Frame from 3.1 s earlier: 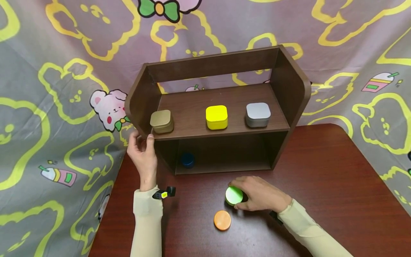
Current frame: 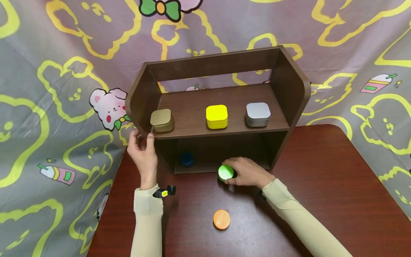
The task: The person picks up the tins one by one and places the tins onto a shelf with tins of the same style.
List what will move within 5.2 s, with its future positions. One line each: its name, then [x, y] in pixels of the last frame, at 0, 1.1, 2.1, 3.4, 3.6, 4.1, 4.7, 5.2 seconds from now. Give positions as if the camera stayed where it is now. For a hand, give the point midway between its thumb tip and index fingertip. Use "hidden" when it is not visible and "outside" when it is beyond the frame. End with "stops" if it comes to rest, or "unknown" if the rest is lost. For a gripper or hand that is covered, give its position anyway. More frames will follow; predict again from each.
round green tin: [226, 173] [223, 166] [222, 162] stops
right hand: [224, 176] [221, 169] [220, 164] [220, 162] [220, 162] [223, 161] [226, 160] [227, 164]

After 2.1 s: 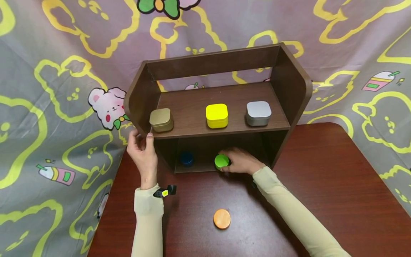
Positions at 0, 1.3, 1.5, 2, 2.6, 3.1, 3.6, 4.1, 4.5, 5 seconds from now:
right hand: [220, 163] [221, 161] [220, 161] [223, 160] [226, 159] [227, 163] [227, 169] [228, 175] [227, 179] [226, 184]

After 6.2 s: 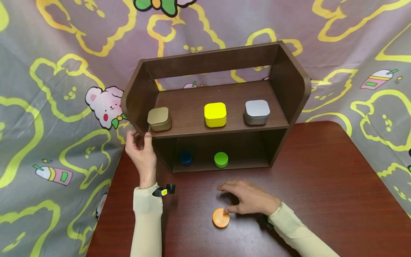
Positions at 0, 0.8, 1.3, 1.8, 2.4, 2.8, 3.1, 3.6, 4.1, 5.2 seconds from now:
round orange tin: [221, 218] [221, 218] [221, 218] [221, 218] [221, 217] [221, 216] [221, 214] [222, 211] [224, 207] [230, 197]
right hand: [220, 201] [219, 213] [220, 218] [221, 222] [221, 221] [221, 220] [221, 218] [222, 215] [223, 210] [230, 198]

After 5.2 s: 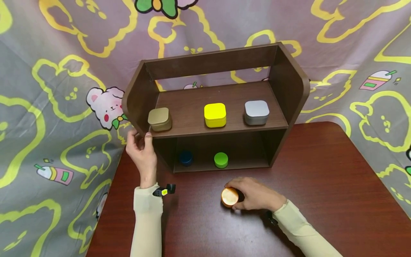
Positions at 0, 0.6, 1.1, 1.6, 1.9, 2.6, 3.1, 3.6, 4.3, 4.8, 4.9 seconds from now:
round orange tin: [230, 197] [232, 193] [235, 190] [238, 185] [240, 181] [242, 178] [243, 172] [245, 169] [246, 164] stops
right hand: [230, 199] [232, 195] [234, 192] [237, 187] [239, 184] [241, 179] [243, 174] [245, 170] [247, 165] stops

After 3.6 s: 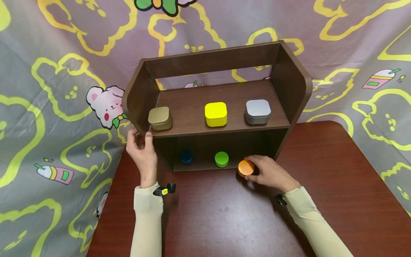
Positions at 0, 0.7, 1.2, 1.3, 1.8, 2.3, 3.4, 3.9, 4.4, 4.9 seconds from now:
round orange tin: [246, 168] [247, 163] [248, 160] [248, 160] [248, 158] stops
right hand: [246, 170] [248, 164] [248, 161] [248, 161] [248, 158] [249, 157] [250, 155] [250, 155] [251, 156] [252, 158]

